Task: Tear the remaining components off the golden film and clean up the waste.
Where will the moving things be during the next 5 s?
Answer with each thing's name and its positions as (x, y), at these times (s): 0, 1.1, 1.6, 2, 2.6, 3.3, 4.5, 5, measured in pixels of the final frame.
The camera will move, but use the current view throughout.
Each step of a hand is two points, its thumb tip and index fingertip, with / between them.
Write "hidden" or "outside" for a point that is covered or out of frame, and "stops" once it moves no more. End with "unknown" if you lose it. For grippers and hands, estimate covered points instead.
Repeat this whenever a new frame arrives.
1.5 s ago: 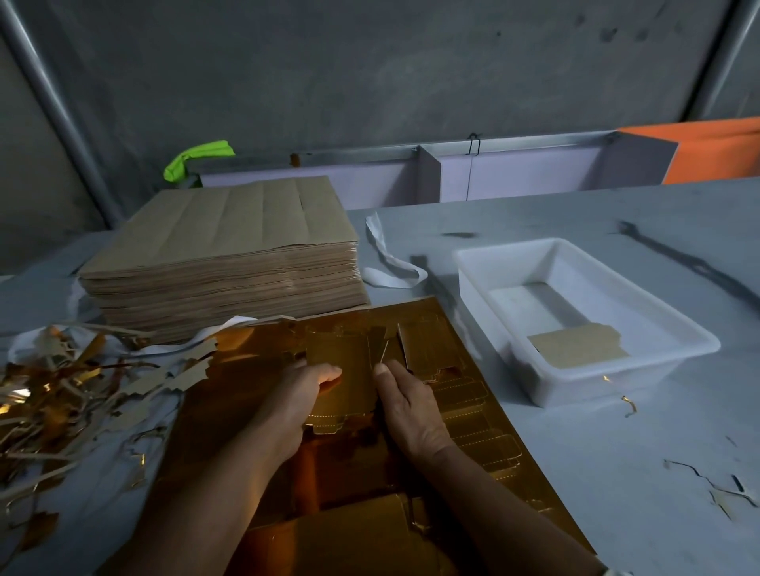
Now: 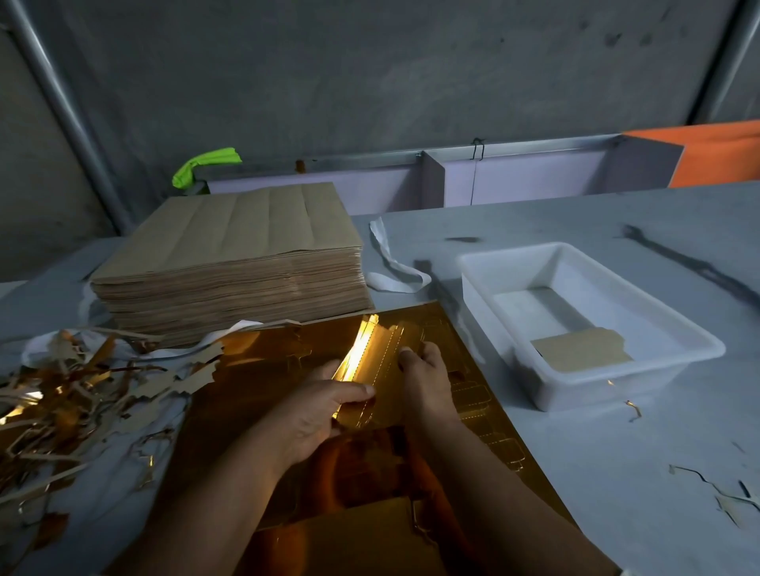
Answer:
gold die-cut box blank: (378, 371) (362, 358) (354, 348) (357, 356) (342, 360) (371, 349) (430, 350) (426, 345)
left hand: (379, 394)/(359, 362) (335, 365)/(324, 360) (364, 375)/(353, 369) (351, 383)/(345, 377) (342, 370)/(330, 365) (360, 373)/(360, 362) (334, 384)/(341, 377) (331, 375)/(340, 367)
right hand: (404, 347)/(398, 347) (402, 360)/(400, 360) (389, 371)/(392, 369) (409, 335)/(395, 342) (381, 367)/(374, 366) (410, 353)/(399, 356) (464, 346)/(454, 352) (393, 389)/(392, 392)

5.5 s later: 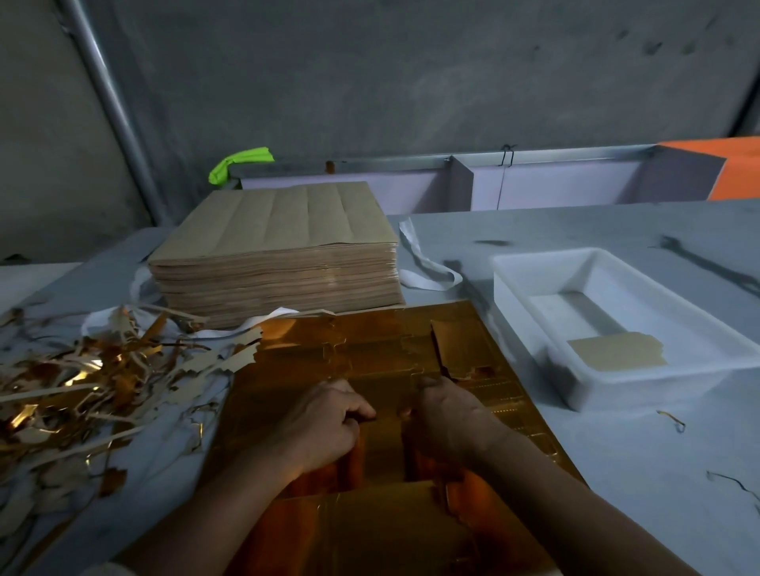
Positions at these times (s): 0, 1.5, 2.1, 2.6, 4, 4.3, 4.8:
gold die-cut box blank: hidden (375, 405) (380, 390) (397, 384) (391, 386) (391, 383) (381, 384)
partly stripped golden film sheet: (303, 380) (292, 381) (287, 378) (297, 334) (297, 357) (295, 357) (284, 362)
left hand: (358, 414)/(381, 404) (355, 367)/(333, 403) (363, 326)/(341, 366) (357, 341)/(359, 326) (327, 386)/(331, 353) (328, 386)/(336, 353) (337, 397)/(325, 356)
right hand: (405, 420)/(401, 407) (392, 383)/(392, 389) (399, 354)/(399, 363) (417, 356)/(415, 365) (425, 358)/(423, 370) (423, 351)/(423, 361) (409, 348)/(409, 359)

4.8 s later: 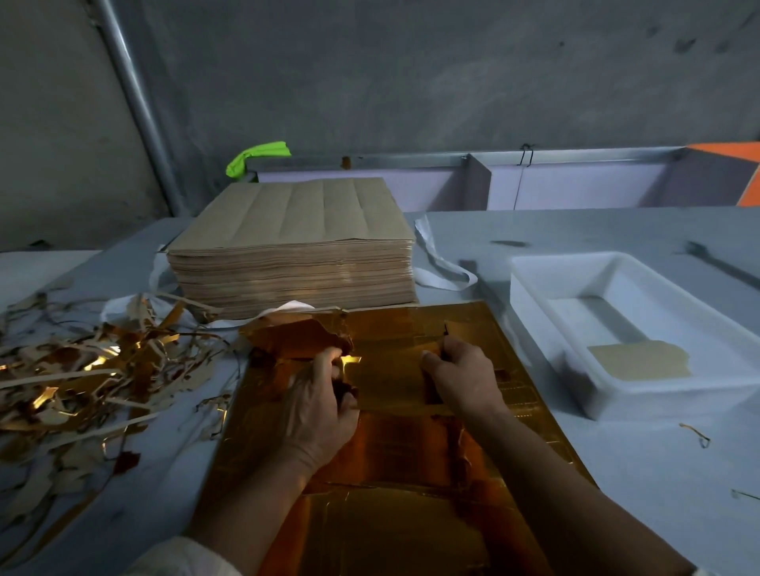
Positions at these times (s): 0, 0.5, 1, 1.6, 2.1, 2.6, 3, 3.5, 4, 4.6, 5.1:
gold die-cut box blank: (393, 382) (402, 386) (401, 387) (412, 384) (427, 389) (434, 390) (413, 399) (409, 393) (398, 435) (385, 446) (381, 454)
left hand: (348, 394)/(338, 352) (358, 395)/(367, 351) (357, 394)/(361, 361) (358, 380)/(362, 377) (356, 375)/(361, 383) (354, 374)/(359, 373) (358, 417)/(371, 380) (347, 371)/(351, 379) (343, 367)/(342, 354) (334, 363)/(337, 356) (324, 359)/(328, 351)
right hand: (423, 347)/(423, 358) (421, 350)/(425, 360) (424, 356)/(427, 362) (445, 353)/(446, 364) (455, 354)/(461, 365) (452, 357)/(458, 366) (432, 369)/(432, 377) (443, 370)/(441, 375) (427, 426)/(422, 414) (409, 439)/(398, 401) (390, 426)/(388, 385)

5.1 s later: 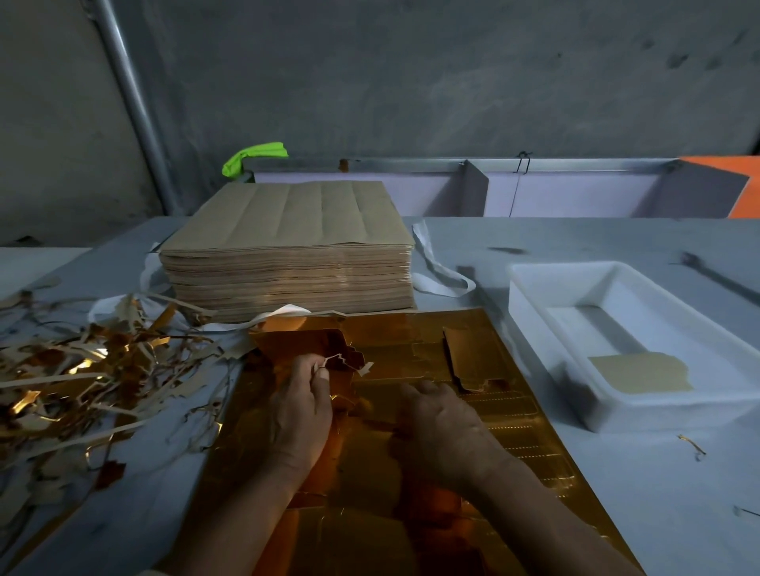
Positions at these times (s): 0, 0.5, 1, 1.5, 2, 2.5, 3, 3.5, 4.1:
gold die-cut box blank: (378, 466) (398, 478) (392, 475) (412, 471) (431, 452) (460, 414) (446, 399) (420, 392) (421, 365)
left hand: (321, 366)/(324, 357) (332, 369)/(327, 359) (337, 376)/(330, 362) (337, 377)/(330, 362) (337, 377)/(330, 360) (337, 374)/(330, 360) (337, 350)/(339, 369) (411, 370)/(415, 361) (401, 349)/(404, 346)
right hand: (387, 437)/(386, 394) (388, 440)/(384, 419) (394, 432)/(393, 421) (416, 425)/(412, 418) (437, 412)/(431, 403) (461, 376)/(460, 366) (453, 352)/(450, 348) (453, 328)/(452, 323) (467, 346)/(463, 369)

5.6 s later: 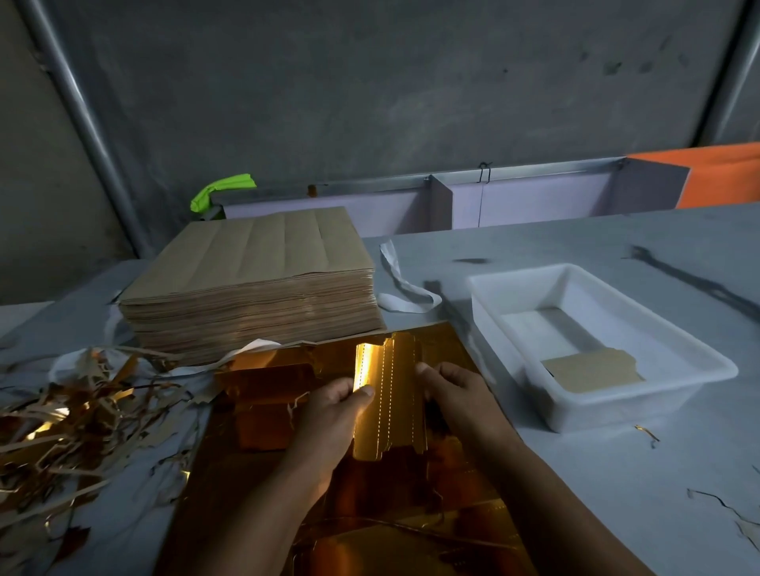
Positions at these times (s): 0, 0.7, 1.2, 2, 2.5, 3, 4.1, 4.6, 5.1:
gold die-cut box blank: (388, 395) (346, 383) (388, 366) (440, 358) (447, 360) (444, 368) stops
partly stripped golden film sheet: (267, 401) (267, 401) (267, 401) (267, 401) (267, 401) (267, 401) (275, 404) (267, 407) (302, 375)
left hand: (371, 383)/(371, 385) (328, 370)/(337, 375) (368, 384)/(376, 373) (426, 366)/(414, 353) (431, 367)/(431, 363) (423, 372)/(423, 362) (253, 397)/(258, 390) (254, 405)/(258, 398) (261, 390)/(251, 377)
right hand: (418, 363)/(421, 390) (359, 405)/(351, 418) (407, 384)/(397, 399) (454, 396)/(448, 416) (452, 397)/(446, 416) (452, 396)/(446, 415) (323, 431)/(327, 444) (288, 433)/(290, 426) (361, 381)/(356, 380)

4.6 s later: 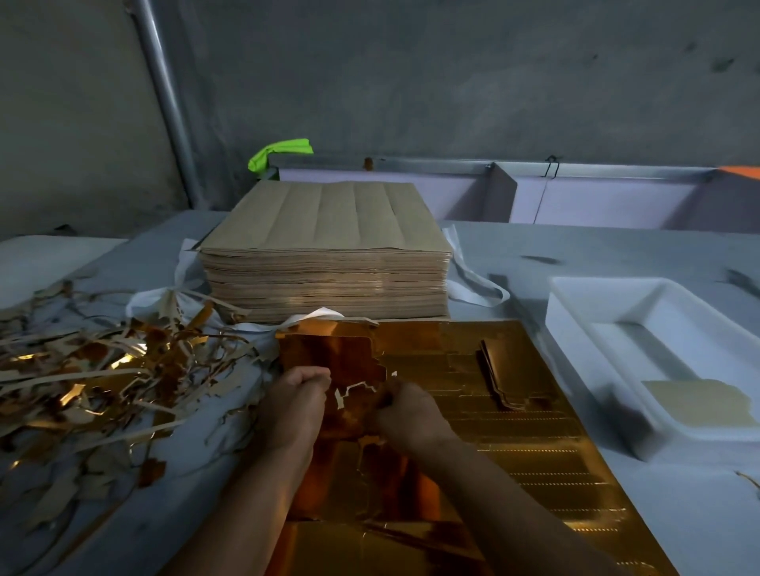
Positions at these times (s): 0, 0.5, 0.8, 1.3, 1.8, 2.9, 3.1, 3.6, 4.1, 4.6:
partly stripped golden film sheet: (335, 378) (373, 352) (396, 351) (407, 350) (401, 350) (401, 348) (390, 338) (393, 343) (396, 351) (392, 349)
gold die-cut box blank: hidden hidden (402, 452) (421, 441) (421, 439) (424, 435) (437, 419) (455, 404) (497, 367) (517, 357)
left hand: (323, 374)/(329, 368) (332, 360)/(323, 345) (351, 372)/(342, 376) (367, 364)/(372, 381) (365, 366)/(366, 381) (365, 363)/(366, 381) (360, 366)/(362, 376) stops
right hand: (359, 408)/(363, 402) (438, 369)/(433, 367) (460, 363)/(457, 364) (476, 362)/(470, 367) (455, 389)/(456, 409) (462, 411)/(478, 434) (476, 402)/(482, 422) (492, 395)/(487, 415) (521, 390)/(506, 396) (541, 384)/(542, 378)

